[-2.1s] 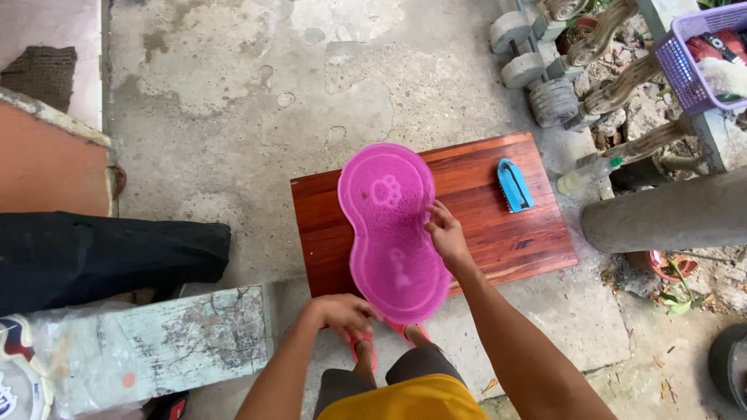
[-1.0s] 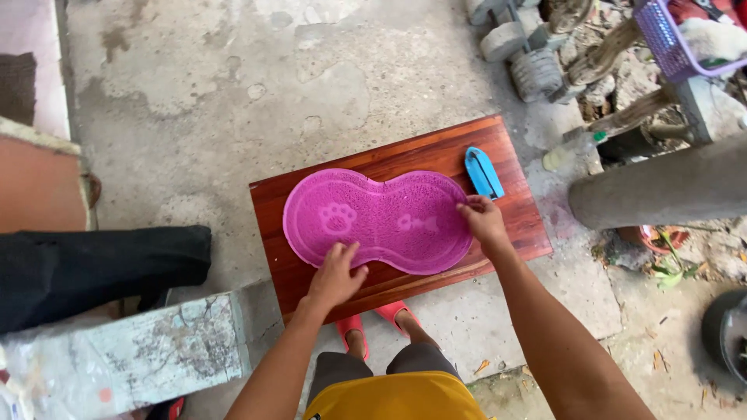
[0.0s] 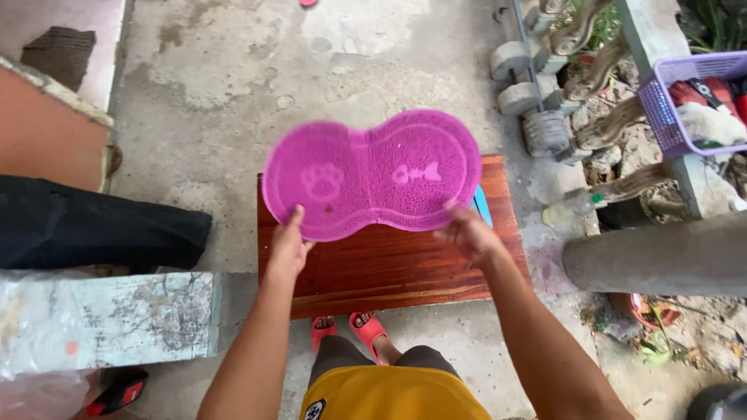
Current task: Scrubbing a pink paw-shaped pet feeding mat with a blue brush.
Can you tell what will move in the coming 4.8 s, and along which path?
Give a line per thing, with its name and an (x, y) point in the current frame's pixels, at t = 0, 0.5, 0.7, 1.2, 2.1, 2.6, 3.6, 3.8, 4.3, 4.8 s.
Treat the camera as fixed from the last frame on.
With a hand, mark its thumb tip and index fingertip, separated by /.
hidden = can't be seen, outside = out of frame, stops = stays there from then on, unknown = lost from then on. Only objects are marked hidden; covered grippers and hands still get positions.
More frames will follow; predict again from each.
pink pet feeding mat: (371, 177) (358, 205) (357, 198) (361, 182) (368, 254) (381, 253) (374, 299) (373, 277) (368, 290) (372, 275)
left hand: (294, 205)/(295, 201) (316, 244)/(316, 244) (318, 232)/(319, 230) (306, 217)/(310, 212) (298, 266)/(308, 260) (318, 262)/(323, 250) (321, 341)/(323, 322) (308, 320)/(299, 292) (318, 331)/(323, 316) (316, 313)/(321, 306)
right hand: (453, 201)/(445, 196) (417, 234)/(415, 241) (418, 228)/(414, 230) (422, 209)/(416, 215) (419, 306)/(413, 309) (439, 288)/(435, 289) (429, 324)/(426, 323) (436, 301)/(429, 304) (427, 313)/(423, 312) (434, 307)/(431, 305)

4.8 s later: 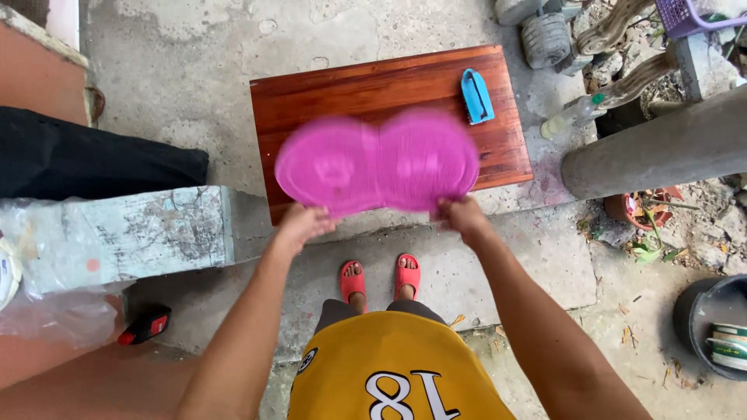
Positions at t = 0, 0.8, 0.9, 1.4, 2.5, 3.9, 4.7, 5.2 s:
pink pet feeding mat: (377, 165) (389, 170) (388, 178) (408, 184) (355, 75) (319, 71) (279, 71) (323, 148)
left hand: (324, 203)/(328, 201) (333, 196)/(336, 191) (333, 212)/(336, 205) (361, 192)/(366, 188) (303, 121)/(303, 113) (268, 139)/(271, 132) (237, 151)/(227, 140) (281, 197)/(281, 189)
right hand: (440, 192)/(437, 194) (452, 197)/(445, 201) (449, 208)/(442, 212) (475, 205)/(459, 208) (428, 81)/(423, 81) (396, 84)/(389, 90) (359, 76)/(353, 88) (386, 138)/(380, 141)

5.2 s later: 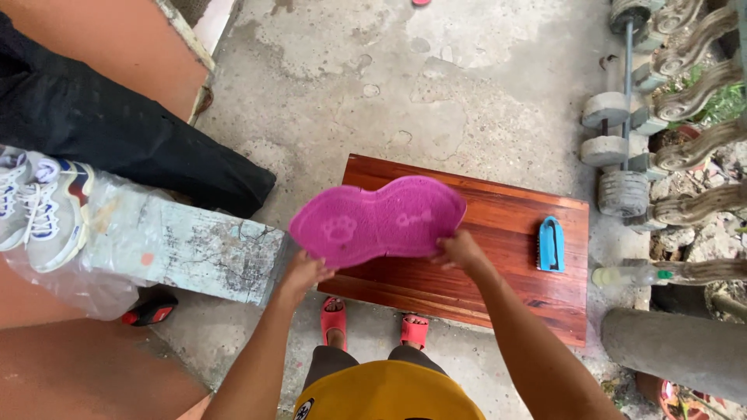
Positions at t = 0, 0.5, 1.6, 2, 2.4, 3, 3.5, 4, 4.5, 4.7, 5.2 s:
pink pet feeding mat: (377, 223) (423, 195) (418, 223) (427, 220) (428, 216) (438, 196) (438, 202) stops
blue scrub brush: (551, 245) (551, 245) (551, 245) (541, 227) (493, 223) (483, 197) (488, 182) (505, 186) (479, 184) (509, 182) (494, 187)
left hand: (323, 257)/(325, 248) (361, 225)/(361, 214) (361, 249)/(359, 251) (372, 245)/(361, 259) (430, 236)/(427, 214) (452, 218)/(462, 187) stops
right hand: (440, 241)/(433, 239) (485, 232)/(485, 230) (528, 240)/(541, 243) (525, 233)/(530, 226) (473, 241)/(491, 215) (463, 220)/(483, 193) (469, 202)/(498, 180) (488, 202)/(520, 186) (461, 209)/(485, 182) (493, 200)/(520, 181) (478, 206)/(504, 184)

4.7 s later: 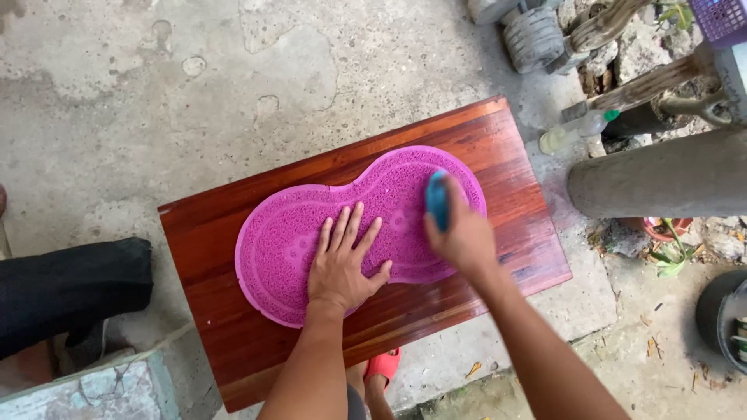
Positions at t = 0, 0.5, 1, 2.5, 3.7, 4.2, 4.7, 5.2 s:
pink pet feeding mat: (361, 233) (362, 234) (359, 234) (355, 235) (356, 234) (361, 229) (347, 229) (346, 240)
blue scrub brush: (438, 199) (422, 216) (417, 231) (411, 278) (454, 219) (458, 233) (457, 258) (464, 208)
left hand: (388, 264)/(379, 215) (387, 265)/(377, 217) (386, 269)/(376, 220) (387, 270)/(377, 222) (389, 265)/(377, 218) (390, 263)/(382, 217) (429, 243)/(424, 208) (452, 258)/(443, 220)
right hand: (427, 214)/(449, 173) (413, 234)/(430, 188) (411, 246)/(427, 203) (410, 289)/(421, 250) (442, 229)/(466, 191) (445, 240)/(479, 208) (446, 269)/(466, 231) (453, 217)/(470, 180)

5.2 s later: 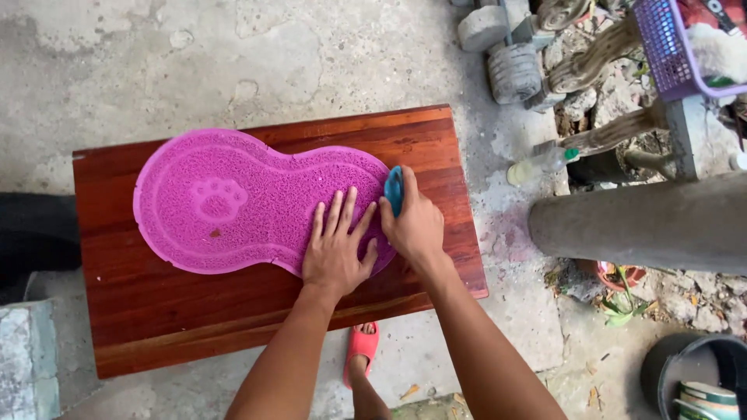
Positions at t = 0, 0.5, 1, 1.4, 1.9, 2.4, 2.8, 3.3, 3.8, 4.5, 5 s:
pink pet feeding mat: (275, 208) (275, 199) (270, 203) (270, 209) (265, 209) (258, 234) (256, 273) (306, 273) (323, 271) (317, 274) (318, 275)
blue scrub brush: (394, 192) (398, 165) (396, 194) (397, 221) (391, 265) (387, 266) (331, 301) (393, 278) (417, 276) (390, 306) (381, 308)
left hand: (374, 242)/(372, 201) (375, 236)/(373, 195) (375, 238)/(373, 198) (373, 238)/(372, 199) (326, 219)/(323, 186) (280, 290)/(248, 246) (283, 330)/(258, 291) (316, 308)/(308, 273) (352, 296)/(345, 261) (345, 300)/(347, 264) (345, 300)/(348, 263)
right hand: (383, 199)/(406, 164) (387, 175)/(410, 141) (384, 202)/(408, 167) (384, 229)/(407, 194) (380, 277)/(397, 237) (375, 279)/(391, 238) (325, 315)/(329, 275) (387, 292)/(393, 255) (405, 287)/(423, 257) (384, 321)/(398, 282) (380, 325)/(399, 298)

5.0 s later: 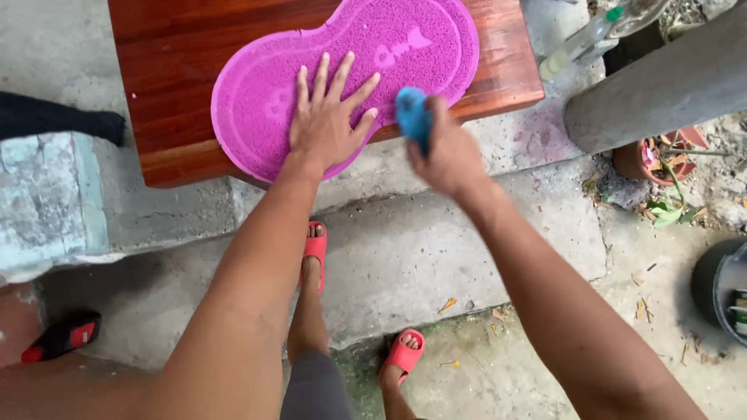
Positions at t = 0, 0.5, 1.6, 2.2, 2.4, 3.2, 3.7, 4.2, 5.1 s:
pink pet feeding mat: (347, 82) (353, 95) (359, 62) (372, 41) (374, 49) (351, 25) (353, 24) (355, 28) (352, 32)
blue scrub brush: (413, 118) (404, 125) (441, 75) (454, 44) (453, 41) (472, 32) (475, 31) outside (465, 63)
left hand: (375, 111)/(377, 74) (368, 116)/(375, 74) (372, 102)/(385, 60) (379, 84)/(392, 45) (406, 70)/(397, 44) (441, 53)/outside (440, 47)/outside (439, 48)/(442, 1) (437, 55)/(440, 15)
right hand: (412, 141)/(432, 103) (408, 144)/(424, 104) (428, 91)/(455, 57) (436, 53)/(469, 28) (437, 51)/(474, 29) (454, 40)/(484, 27) (458, 42)/(488, 26) outside (449, 69)/(478, 52)

